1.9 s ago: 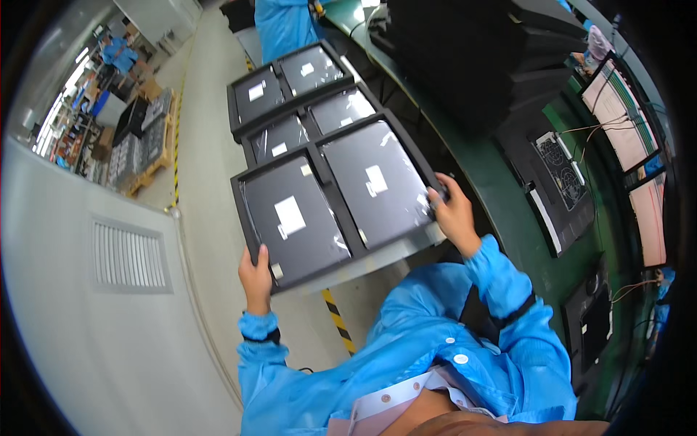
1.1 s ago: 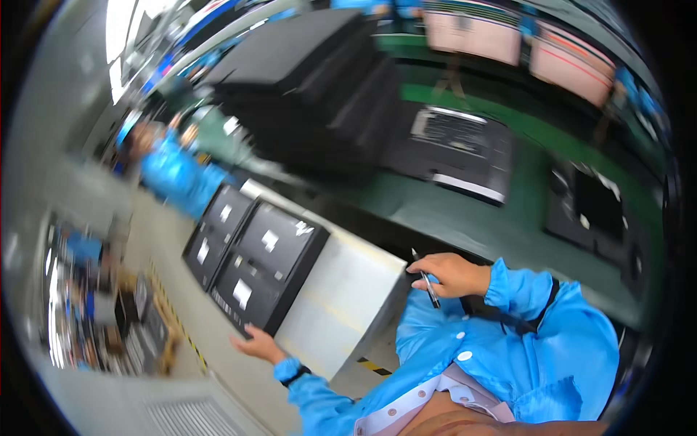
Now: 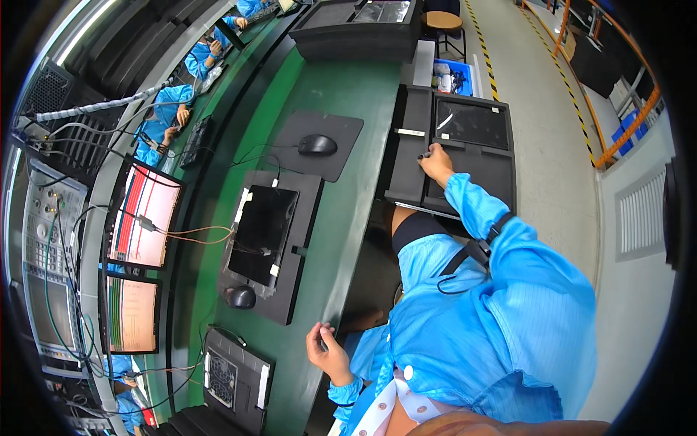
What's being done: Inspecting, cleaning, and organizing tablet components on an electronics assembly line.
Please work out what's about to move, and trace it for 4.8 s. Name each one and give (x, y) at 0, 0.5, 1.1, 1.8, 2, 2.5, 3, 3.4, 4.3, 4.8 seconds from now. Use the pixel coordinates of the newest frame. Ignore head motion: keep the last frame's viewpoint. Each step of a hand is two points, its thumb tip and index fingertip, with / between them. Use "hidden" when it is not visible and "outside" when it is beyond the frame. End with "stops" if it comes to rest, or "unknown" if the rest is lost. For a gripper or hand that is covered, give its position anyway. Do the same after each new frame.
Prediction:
black pen: (425, 156) (453, 156) (441, 152) (344, 377) (343, 355) (317, 269) hidden hidden (317, 267) (317, 267)
black foam tray with white label: (419, 142) (424, 153) (325, 225) outside outside outside outside stops
black tablet in plastic film: (262, 234) (262, 234) (262, 234) (262, 234) (262, 234) (262, 234) (262, 234) (262, 234) (326, 126) (323, 14)
black cable with white plug: (274, 182) (274, 182) (274, 182) (274, 182) (274, 182) (274, 182) (274, 182) (275, 183) (313, 171) (313, 171)
left hand: (322, 329)/(320, 324) (369, 291)/(367, 285) (331, 315)/(298, 301) (439, 419)/(434, 417) (424, 424)/(418, 420) (308, 380)/(306, 366) (307, 238)/(309, 226) (288, 236)/(303, 221) (340, 199)/(316, 185) (389, 235)/(368, 215)
right hand: (416, 159)/(431, 149) (446, 159)/(452, 146) (430, 167)/(415, 142) (352, 373)/(339, 382) (352, 357)/(336, 363) (329, 272)/(315, 254) (292, 169)/(279, 167) (284, 187)/(276, 184) (375, 100)/(365, 102) (334, 14)/(331, 13)

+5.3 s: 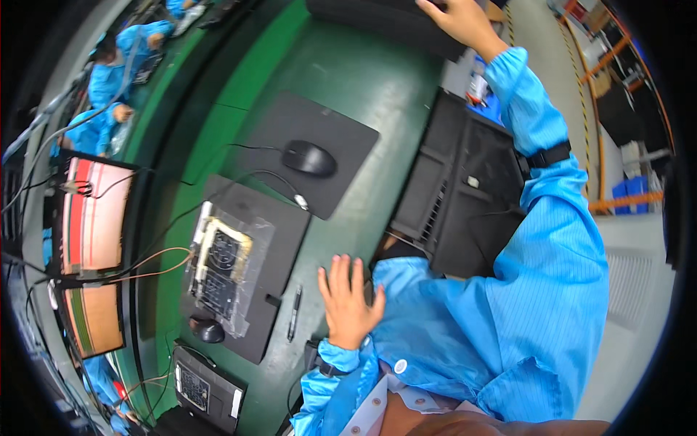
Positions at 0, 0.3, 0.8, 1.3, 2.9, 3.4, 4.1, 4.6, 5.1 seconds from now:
black tablet in plastic film: (492, 163) (501, 164) (506, 162) (512, 150) (248, 382) (261, 379) (296, 398) (301, 401) (307, 388)
black cable with white plug: (301, 202) (301, 202) (301, 202) (301, 202) (300, 193) (251, 370) (259, 405) (271, 411) (274, 396)
left hand: (378, 288)/(358, 262) (375, 285)/(359, 261) (392, 301)/(375, 278) (395, 345)/(388, 319) (277, 416)/(265, 407) (279, 419)/(260, 398) (289, 418)/(278, 403) (295, 419)/(283, 400) (295, 408)/(285, 392)
right hand: (423, 6)/outside (522, 193)/(532, 186) (505, 197)/(506, 157) (528, 154)/(526, 142) (286, 189)/(296, 188) (250, 369)/(240, 365) (256, 403)/(251, 402) (268, 409)/(264, 408) (279, 399)/(271, 391)

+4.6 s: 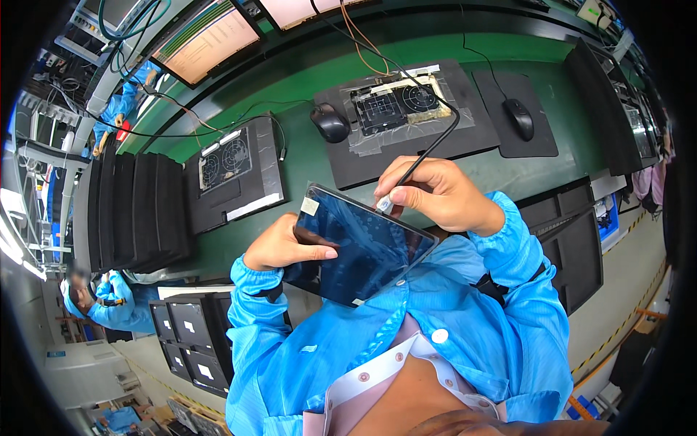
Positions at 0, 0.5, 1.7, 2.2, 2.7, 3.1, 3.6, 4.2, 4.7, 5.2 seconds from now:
black tablet in plastic film: (357, 245) (368, 242) (409, 110) stops
black cable with white plug: (386, 203) (388, 199) (468, 97) stops
left hand: (333, 255)/(338, 231) (335, 249)/(337, 230) (402, 157)/(376, 125) (391, 152)/(368, 124) (387, 150)/(365, 122) (385, 148)/(366, 122) (372, 143)/(364, 132) unknown
right hand: (393, 195)/(379, 195) (393, 206)/(381, 196) (463, 141)/(464, 112) (450, 142)/(453, 117) (449, 132)/(463, 111) (454, 127)/(463, 114) (456, 128)/(463, 117) (460, 129)/(467, 119) (468, 130)/(473, 119) (482, 121)/(487, 112)

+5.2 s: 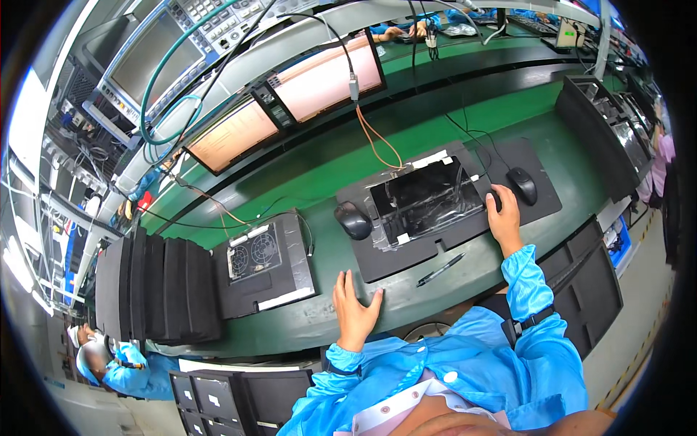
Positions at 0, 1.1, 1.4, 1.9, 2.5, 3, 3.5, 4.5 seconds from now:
left hand: (379, 292)/(349, 272) (379, 285)/(348, 259) (375, 280)/(345, 257) (371, 281)/(344, 263) unknown
right hand: (490, 197)/(494, 186) (488, 198)/(498, 182) (483, 200)/(490, 186) (481, 200)/(487, 187) (482, 201)/(488, 188) (482, 200)/(488, 188) (492, 199)/(500, 187) (519, 211)/(549, 186)

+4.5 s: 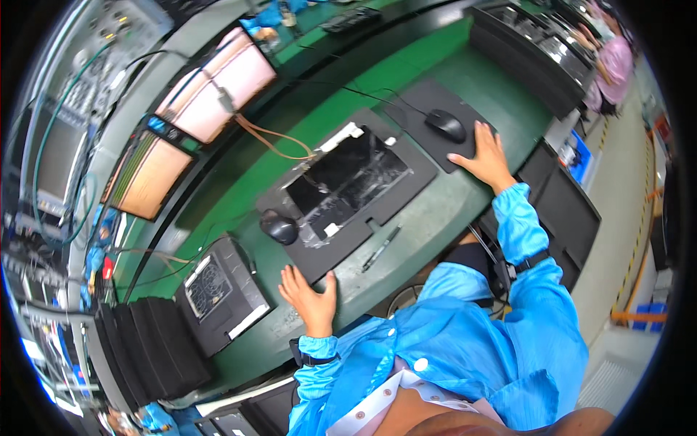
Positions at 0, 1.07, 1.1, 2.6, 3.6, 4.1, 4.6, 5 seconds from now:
right hand: (455, 159)/(482, 123) (447, 135)/(445, 114) (446, 135)/(445, 113) (448, 116)/(454, 106) (450, 118)/(455, 110) (451, 119)/(455, 110) (462, 114)/(463, 105) (466, 114)/(468, 106)

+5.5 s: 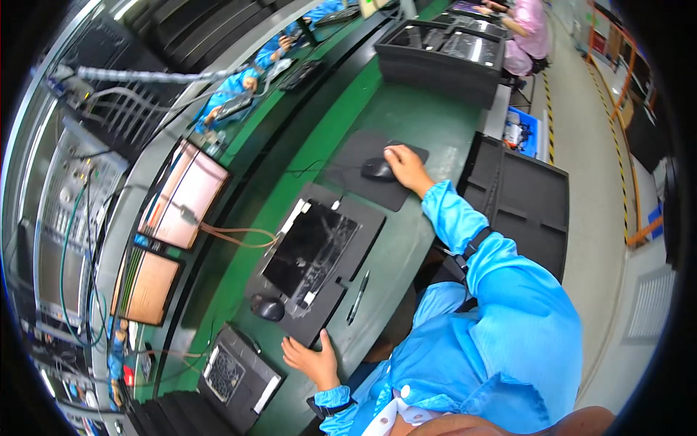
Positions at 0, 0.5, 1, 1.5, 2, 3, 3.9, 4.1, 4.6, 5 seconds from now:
black tablet in plastic film: (310, 251) (310, 251) (310, 251) (310, 251) (310, 251) (310, 251) (309, 249) (304, 246) outside outside
plain black foam tray: (530, 213) (530, 213) (532, 225) (529, 67) (437, 29) (428, 45) hidden hidden hidden hidden
black cable with white plug: (335, 204) (335, 204) (335, 204) (335, 204) (335, 204) (335, 204) (336, 182) (327, 172) hidden hidden
left hand: (324, 334)/(289, 338) (318, 332)/(285, 337) (318, 331)/(287, 335) (319, 334)/(288, 338) (320, 343)/(289, 342) (326, 332)/(294, 335) (349, 242)/(310, 235) (335, 244)/(307, 232) outside outside
right hand: (386, 153)/(386, 150) (423, 178)/(427, 167) (479, 242)/(492, 238) (521, 132)/(525, 121) (467, 59)/(461, 49) (373, 217)/(367, 207) (343, 181)/(338, 178) (332, 177)/(326, 173) (354, 194)/(346, 181) (357, 199)/(348, 186)

